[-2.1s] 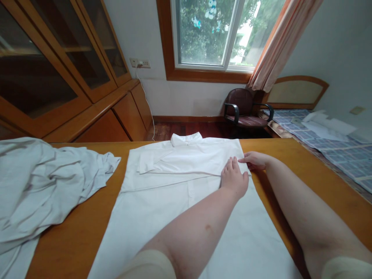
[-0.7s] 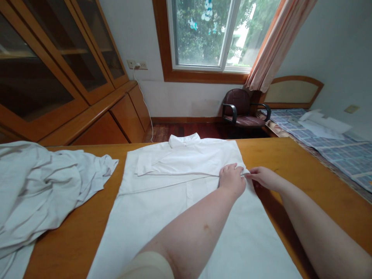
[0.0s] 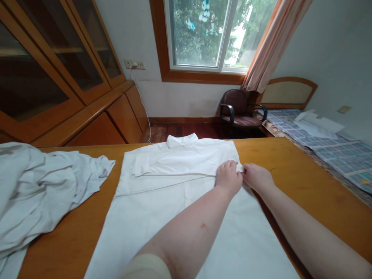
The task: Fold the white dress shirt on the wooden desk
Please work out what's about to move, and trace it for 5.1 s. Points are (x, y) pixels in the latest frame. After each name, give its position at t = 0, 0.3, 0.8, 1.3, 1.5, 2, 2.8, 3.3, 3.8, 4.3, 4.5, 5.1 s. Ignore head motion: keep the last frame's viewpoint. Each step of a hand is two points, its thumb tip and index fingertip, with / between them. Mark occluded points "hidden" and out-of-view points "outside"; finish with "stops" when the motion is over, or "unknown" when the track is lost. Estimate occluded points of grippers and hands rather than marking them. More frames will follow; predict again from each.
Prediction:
left hand: (238, 173)/(238, 164) (243, 178)/(242, 167) (245, 182)/(247, 173) (246, 184)/(248, 174) (246, 183)/(246, 172) (247, 184)/(244, 170) (248, 185)/(245, 172) (246, 183)/(244, 172) (231, 170)/(221, 155) (160, 163)/(151, 157) (150, 165)/(145, 158) (147, 165)/(145, 165)
right hand: (243, 172)/(246, 173) (243, 174)/(245, 176) (246, 167)/(246, 172) (232, 151)/(237, 155) (232, 148)/(235, 151) (233, 147)/(235, 148) (231, 142)/(232, 143) (232, 142)/(233, 143) (226, 146)/(226, 142) (219, 156)/(225, 145) stops

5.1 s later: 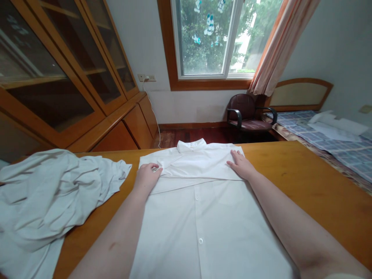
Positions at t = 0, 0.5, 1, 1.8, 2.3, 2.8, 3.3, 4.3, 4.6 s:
left hand: (160, 168)/(157, 168) (154, 165)/(148, 158) (152, 171)/(156, 165) (164, 170)/(162, 163) (170, 174)/(170, 165) (168, 172)/(162, 162) (160, 159)/(158, 154) (165, 161)/(162, 152) (165, 156)/(162, 153)
right hand: (228, 161)/(231, 151) (227, 162)/(233, 150) (225, 165)/(228, 152) (226, 165)/(229, 152) (228, 163)/(231, 152) (230, 160)/(237, 152) (235, 156)/(241, 157) (231, 155)/(231, 148) (231, 148)/(232, 148)

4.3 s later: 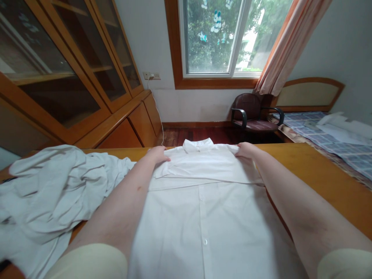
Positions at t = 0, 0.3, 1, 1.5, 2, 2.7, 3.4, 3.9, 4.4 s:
white dress shirt: (202, 205) (202, 200) (202, 221) (207, 206) (207, 202) (207, 205) (207, 209) stops
left hand: (170, 160)/(167, 150) (170, 154)/(167, 152) (151, 197)/(159, 189) (163, 173)/(170, 164) (182, 177)/(186, 176) (177, 189)/(178, 190) (179, 198)/(182, 196) (146, 159)/(145, 167) (148, 161)/(147, 160)
right hand: (236, 156)/(236, 149) (237, 149)/(237, 148) (258, 189)/(248, 179) (243, 170)/(235, 161) (234, 171)/(229, 169) (236, 182)/(236, 184) (236, 188)/(240, 192) (254, 156)/(256, 162) (251, 161)/(250, 156)

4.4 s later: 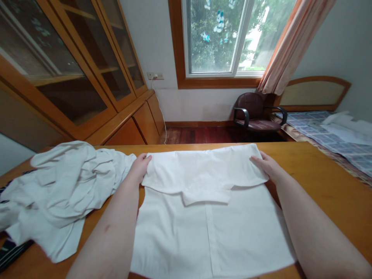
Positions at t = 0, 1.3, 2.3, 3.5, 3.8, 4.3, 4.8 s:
right hand: (251, 158)/(250, 153) (251, 166)/(255, 168) (261, 174)/(264, 176) (226, 166)/(231, 155) (234, 161)/(238, 152) (223, 208)/(217, 184) (221, 197)/(217, 191)

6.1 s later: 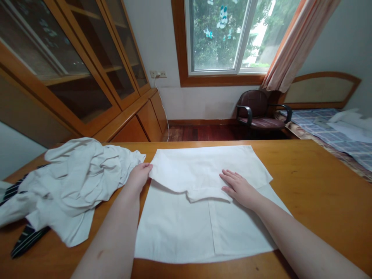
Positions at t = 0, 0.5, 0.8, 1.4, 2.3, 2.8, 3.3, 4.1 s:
left hand: (152, 167)/(153, 167) (154, 168)/(154, 166) (154, 173)/(153, 162) (169, 174)/(168, 163) (170, 171)/(169, 160) (174, 175)/(173, 164) unknown

